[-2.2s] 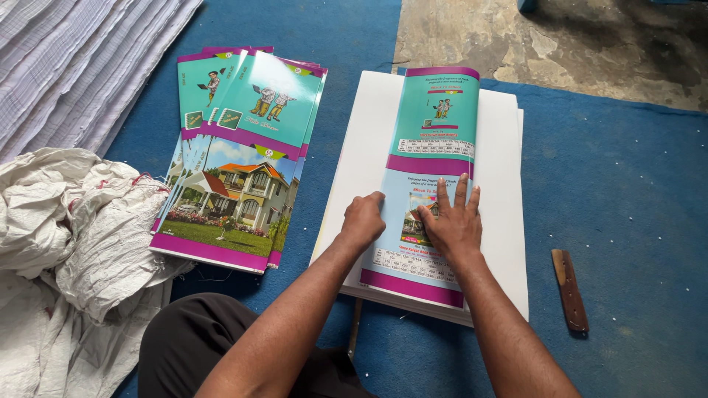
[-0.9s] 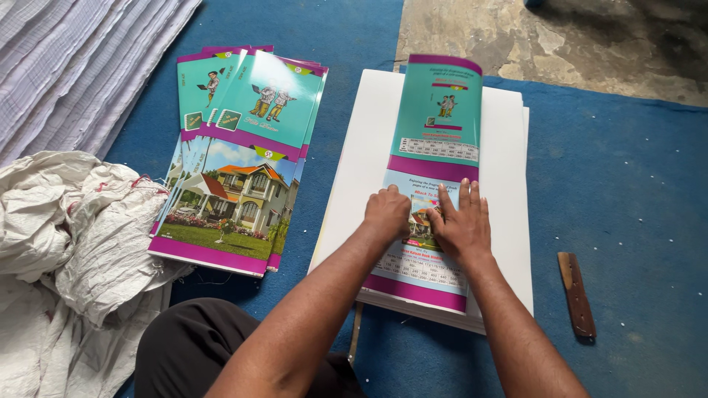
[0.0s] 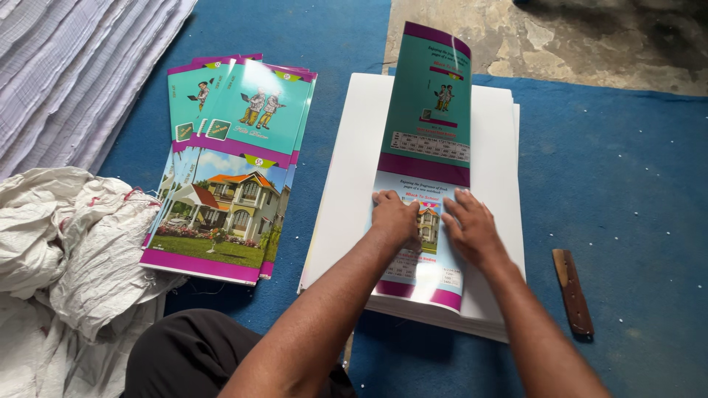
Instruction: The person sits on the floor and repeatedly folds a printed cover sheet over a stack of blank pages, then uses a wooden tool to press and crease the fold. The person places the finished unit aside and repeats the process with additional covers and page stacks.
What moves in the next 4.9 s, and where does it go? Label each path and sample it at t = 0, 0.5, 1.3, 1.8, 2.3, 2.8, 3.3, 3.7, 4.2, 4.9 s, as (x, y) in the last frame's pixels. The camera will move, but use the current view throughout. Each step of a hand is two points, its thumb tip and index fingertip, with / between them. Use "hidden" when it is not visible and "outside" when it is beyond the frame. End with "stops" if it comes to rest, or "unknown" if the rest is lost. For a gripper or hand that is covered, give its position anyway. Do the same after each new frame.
brown wooden creasing tool: (572, 293) (572, 293) (550, 239) (473, 239) (470, 214) (470, 180) (473, 144) (478, 119) (479, 98) (474, 100)
right hand: (442, 214)/(444, 197) (539, 250)/(552, 240) (541, 245)/(551, 239) (476, 248)/(467, 226) (473, 226)/(470, 204) (480, 191)/(472, 172) (478, 156)/(480, 139) (478, 134)/(484, 119) (478, 113)/(489, 100) (472, 116)/(478, 107)

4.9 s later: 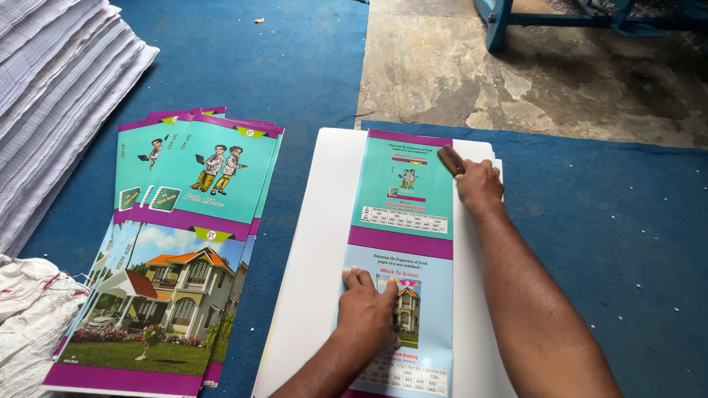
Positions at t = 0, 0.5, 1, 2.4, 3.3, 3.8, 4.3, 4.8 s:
teal and purple printed cover sheet: (400, 248) (402, 255) (406, 259) (398, 260) (398, 272) (387, 258) (364, 256) (277, 227)
brown wooden creasing tool: (457, 167) (452, 202) (453, 251) outside outside outside outside outside
left hand: (395, 349)/(389, 281) (396, 349)/(391, 280) (400, 347)/(394, 277) (385, 319)/(385, 290) (450, 366)/(421, 307) (410, 335)/(397, 312) (351, 314)/(346, 303) (212, 266)/(219, 258)
right hand: (456, 176)/(462, 166) (456, 209)/(456, 191) (455, 254)/(454, 231) outside/(451, 393) (575, 397)/(587, 387) (519, 334)/(544, 329) (491, 350)/(514, 347) (491, 352)/(515, 348)

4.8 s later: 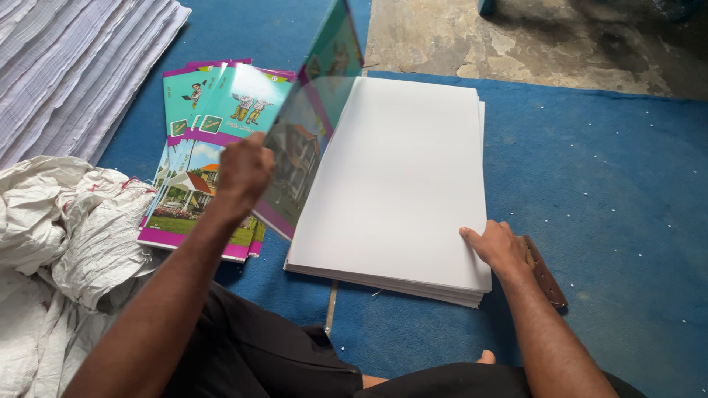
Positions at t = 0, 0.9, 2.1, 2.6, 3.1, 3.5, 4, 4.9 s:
teal and purple printed cover sheet: (308, 124) (234, 150) stops
teal and purple printed cover sheet: (400, 177) (400, 177) (394, 173) (399, 172) (404, 174) (427, 178) (422, 178) (417, 159)
left hand: (262, 149)/(265, 148) (161, 200)/(172, 185) (311, 210)/(308, 201) (307, 208)/(295, 194) (318, 218)/(309, 201) (345, 218)/(336, 200) (359, 221)/(344, 208) (367, 184)/(365, 200)
right hand: (463, 231)/(482, 234) (462, 231)/(482, 233) (453, 234)/(486, 230) (479, 212)/(488, 207) (486, 220)/(498, 204) (512, 211)/(513, 198) (479, 195)/(499, 175) (393, 214)/(399, 185)

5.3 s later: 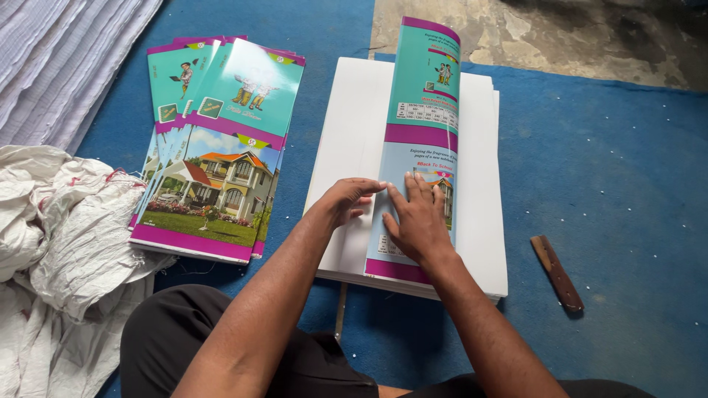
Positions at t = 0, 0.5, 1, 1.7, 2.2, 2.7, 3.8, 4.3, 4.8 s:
teal and purple printed cover sheet: (420, 149) (412, 147) (410, 155) stops
left hand: (384, 185)/(377, 189) (374, 186)/(373, 189) (359, 191)/(355, 185) (354, 189)/(355, 186) (353, 188)/(353, 184) (372, 195)/(373, 188) (395, 222)/(391, 176) stops
right hand: (386, 216)/(393, 184) (418, 173)/(438, 143) (408, 181)/(426, 152) (404, 182)/(423, 153) (402, 183)/(420, 155) (402, 184)/(420, 158) (398, 188)/(416, 161) (485, 195)/(487, 183) (551, 268)/(562, 250)

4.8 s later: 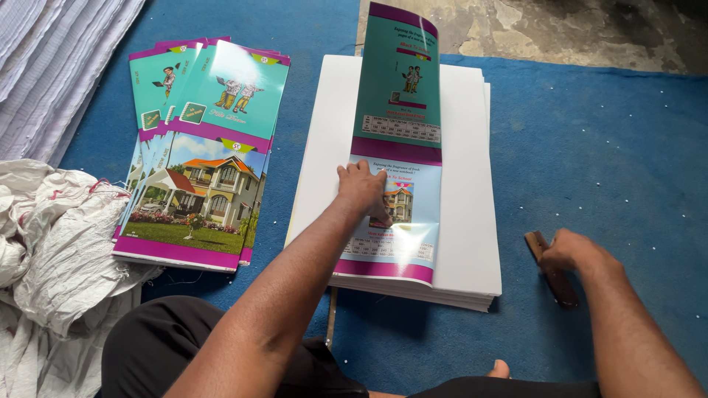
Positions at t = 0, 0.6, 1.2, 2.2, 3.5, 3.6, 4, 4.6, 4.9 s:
brown wooden creasing tool: (551, 269) (527, 207) (438, 200) (444, 117) (452, 66) (451, 67) (445, 85) (441, 124) (441, 145)
left hand: (388, 228)/(382, 174) (390, 229)/(383, 173) (390, 227)/(398, 160) (389, 224)/(400, 160) (385, 217)/(397, 157) (385, 218)/(397, 157) (388, 219)/(400, 157) (391, 221)/(400, 156) (391, 217)/(391, 162)
right hand: (544, 267)/(556, 249) (523, 216)/(522, 203) (443, 209)/(430, 188) (451, 129)/(446, 111) (456, 78)/(461, 64) (455, 79)/(460, 66) (447, 99)/(448, 81) (442, 134)/(441, 118) (440, 155)/(437, 136)

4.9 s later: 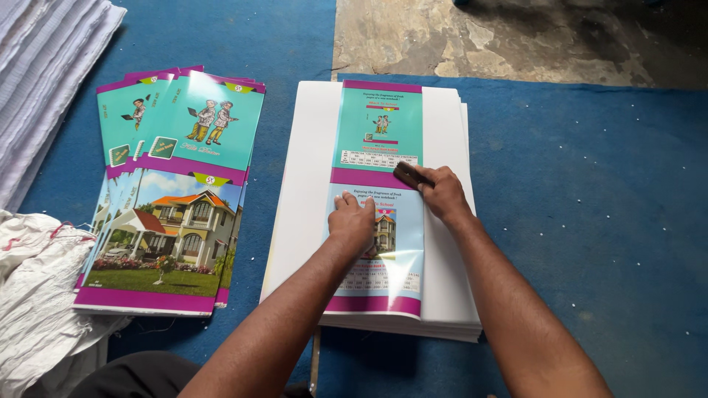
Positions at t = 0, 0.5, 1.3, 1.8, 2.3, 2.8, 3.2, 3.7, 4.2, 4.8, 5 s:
teal and purple printed cover sheet: (377, 188) (379, 189) (380, 190) (379, 190) (377, 190) (371, 187) (367, 184) (350, 156) (284, 158) (218, 163) (201, 172)
brown wooden creasing tool: (418, 179) (422, 224) (423, 294) (428, 302) (511, 268) (532, 298) (550, 323) (550, 323) hidden hidden hidden
left hand: (371, 252)/(370, 194) (375, 252)/(370, 200) (370, 246)/(365, 216) (372, 242)/(375, 238) (427, 277)/(394, 228) (400, 275)/(383, 227) (377, 254)/(374, 241) (326, 217)/(330, 198) (240, 196)/(234, 145) (162, 209)/(151, 165) (152, 219)/(149, 186)
right hand: (420, 186)/(415, 166) (425, 226)/(414, 209) (434, 291)/(415, 282) (439, 299)/(420, 287) (503, 260)/(501, 247) (492, 254)/(510, 245) (454, 261)/(478, 242) stops

